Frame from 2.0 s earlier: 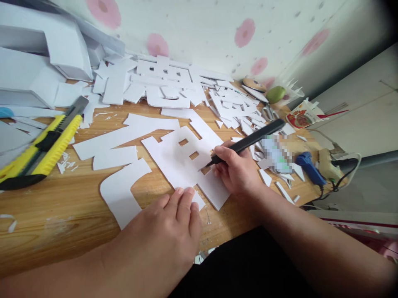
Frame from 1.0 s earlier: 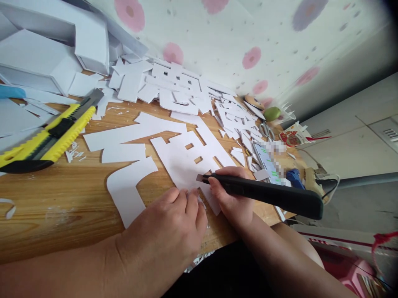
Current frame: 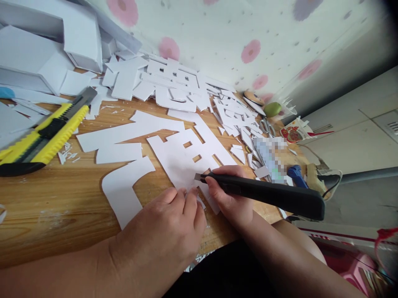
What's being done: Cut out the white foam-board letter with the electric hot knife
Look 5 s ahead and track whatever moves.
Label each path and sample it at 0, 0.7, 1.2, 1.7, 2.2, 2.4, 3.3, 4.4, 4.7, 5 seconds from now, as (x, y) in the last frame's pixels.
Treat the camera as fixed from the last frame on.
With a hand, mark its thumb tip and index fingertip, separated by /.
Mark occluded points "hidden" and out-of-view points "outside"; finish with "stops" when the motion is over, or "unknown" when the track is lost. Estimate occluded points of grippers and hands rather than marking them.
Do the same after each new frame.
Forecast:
black utility knife: (261, 192) (263, 204) (241, 170) (239, 158) (242, 153) (243, 152) (238, 149) (245, 150) (240, 152) (241, 151)
right hand: (205, 180)/(212, 174) (205, 181)/(211, 181) (217, 178)/(209, 161) (210, 158)/(213, 162) (205, 157)/(215, 167) (205, 157)/(215, 167) (197, 163)/(211, 169) (205, 156)/(215, 167) (201, 160)/(212, 169) (202, 160)/(213, 168)

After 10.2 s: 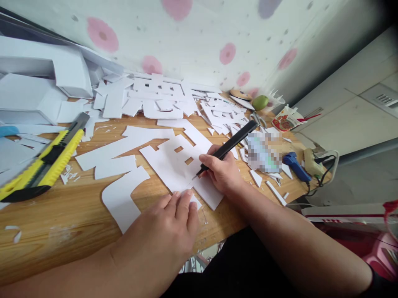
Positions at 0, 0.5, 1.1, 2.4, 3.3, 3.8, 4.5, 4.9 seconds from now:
black utility knife: (228, 147) (227, 148) (224, 146) (230, 169) (231, 172) (229, 171) (236, 184) (244, 200)
left hand: (187, 221)/(194, 205) (188, 224)/(194, 206) (191, 225)/(195, 205) (192, 216)/(193, 204) (193, 222)/(196, 203) (194, 223)/(196, 205) (192, 221)/(194, 208) (197, 242)/(194, 206)
right hand: (195, 157)/(205, 164) (192, 160)/(204, 167) (188, 166)/(202, 169) (196, 172)/(204, 166) (190, 171)/(192, 164) (189, 171)/(191, 159) (195, 175)/(195, 172) (197, 184)/(199, 183)

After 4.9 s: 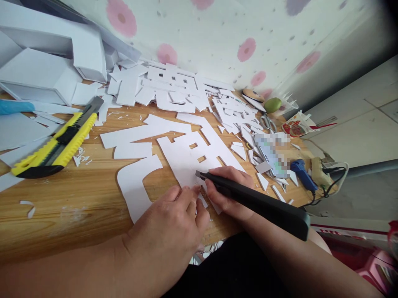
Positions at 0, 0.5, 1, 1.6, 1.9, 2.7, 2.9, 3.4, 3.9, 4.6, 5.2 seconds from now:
black utility knife: (255, 202) (263, 208) (264, 179) (242, 186) (242, 186) (246, 200) (258, 208) (261, 209) (265, 153) (231, 138) (229, 138)
left hand: (200, 237)/(200, 202) (202, 251)/(199, 204) (200, 225)/(201, 200) (193, 212)/(194, 190) (195, 214)/(193, 194) (191, 208)/(193, 191) (190, 209)/(193, 192) (187, 208)/(192, 192) (182, 203)/(187, 198) (184, 200)/(189, 187) (184, 200)/(190, 187)
right hand: (206, 180)/(209, 179) (210, 186)/(213, 185) (212, 167)/(216, 159) (198, 172)/(199, 165) (198, 173)/(198, 166) (201, 180)/(203, 177) (205, 186)/(208, 183) (206, 188)/(209, 185) (232, 152)/(228, 145) (196, 145)/(203, 153) (193, 151)/(200, 155)

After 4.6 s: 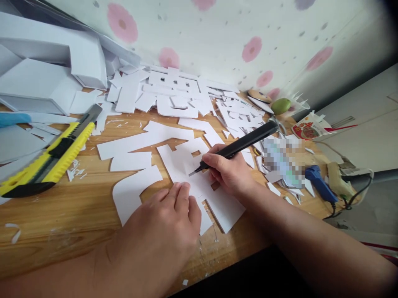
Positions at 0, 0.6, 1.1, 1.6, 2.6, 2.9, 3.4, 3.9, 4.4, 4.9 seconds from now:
black utility knife: (238, 147) (236, 147) (234, 145) (233, 144) (237, 150) (236, 149) (233, 149) (228, 146) (229, 145) (230, 143)
right hand: (198, 155)/(207, 163) (195, 162)/(203, 165) (195, 162)/(202, 165) (199, 159)/(207, 162) (199, 160)/(207, 165) (199, 159)/(207, 165) (195, 161)/(203, 165) (190, 165)/(203, 165) (194, 160)/(206, 164) (195, 158)/(208, 163)

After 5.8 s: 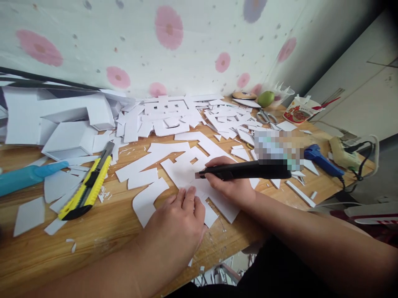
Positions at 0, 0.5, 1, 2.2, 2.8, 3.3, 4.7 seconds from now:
black utility knife: (244, 171) (240, 175) (241, 184) (241, 188) (241, 191) (243, 197) (260, 166)
left hand: (197, 219)/(198, 200) (199, 218)/(198, 201) (195, 219)/(199, 199) (198, 220)/(199, 198) (199, 221)/(199, 199) (198, 220)/(199, 197) (195, 206)/(195, 200)
right hand: (205, 175)/(207, 168) (201, 179)/(203, 172) (201, 181)/(202, 177) (197, 189)/(200, 181) (197, 189)/(199, 183) (197, 192)/(201, 187) (232, 190)/(240, 186)

